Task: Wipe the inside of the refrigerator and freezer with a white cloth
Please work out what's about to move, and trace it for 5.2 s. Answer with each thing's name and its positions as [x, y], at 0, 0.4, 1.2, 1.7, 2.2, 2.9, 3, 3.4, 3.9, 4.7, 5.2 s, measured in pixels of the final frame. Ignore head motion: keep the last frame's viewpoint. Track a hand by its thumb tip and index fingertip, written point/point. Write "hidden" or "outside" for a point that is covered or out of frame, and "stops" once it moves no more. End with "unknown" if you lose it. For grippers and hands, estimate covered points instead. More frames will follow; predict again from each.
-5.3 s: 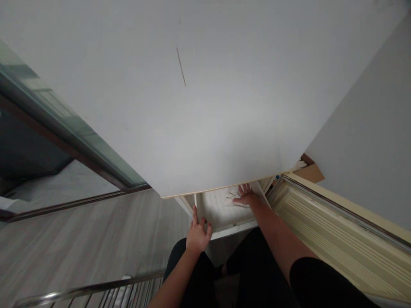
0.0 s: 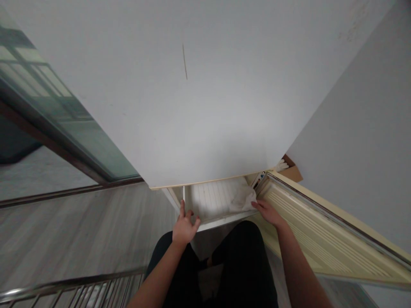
white cloth: [243, 198] [266, 202] [234, 186] hidden hidden [242, 187] [243, 185] [245, 192] [247, 194] [241, 210] [241, 211]
right hand: [250, 202]/[250, 210] [263, 214]/[260, 210] [241, 190]/[238, 184] unknown

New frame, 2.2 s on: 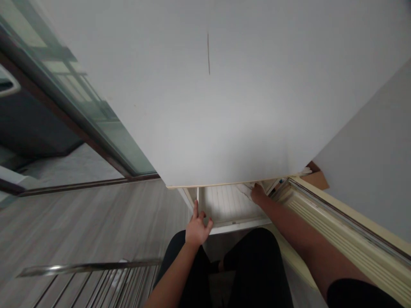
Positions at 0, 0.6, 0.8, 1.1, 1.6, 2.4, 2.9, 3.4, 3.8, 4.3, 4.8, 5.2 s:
white cloth: hidden [258, 191] [259, 188] [261, 196] [263, 199] [257, 216] stops

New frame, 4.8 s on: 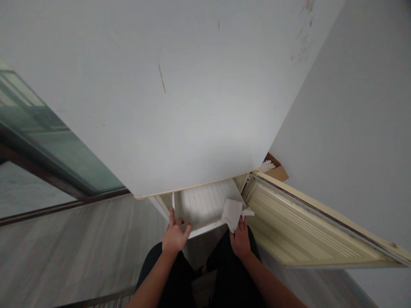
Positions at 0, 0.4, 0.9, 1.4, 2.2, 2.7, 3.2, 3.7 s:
white cloth: [232, 213] [232, 213] [232, 213] [232, 213] [232, 213] [244, 211] [228, 233] [192, 247]
right hand: [233, 230]/[233, 218] [233, 230]/[233, 218] [233, 231]/[233, 218] [233, 231]/[232, 218] [233, 231]/[232, 218] [237, 225]/[239, 216] [213, 239]/[210, 244] [177, 257]/[170, 256]

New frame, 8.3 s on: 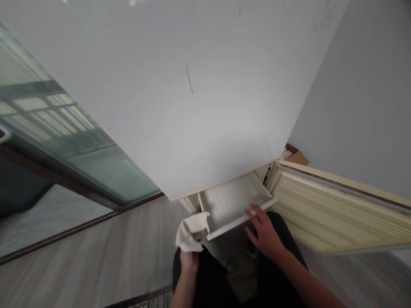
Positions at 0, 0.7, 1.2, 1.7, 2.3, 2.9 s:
white cloth: [191, 232] [219, 221] [241, 212] [245, 224] [250, 238] [241, 236]
right hand: [248, 231]/[245, 216] [262, 219]/[263, 202] [263, 220]/[261, 201] [265, 220]/[263, 200] [268, 215]/[272, 198] [272, 212]/[281, 197]

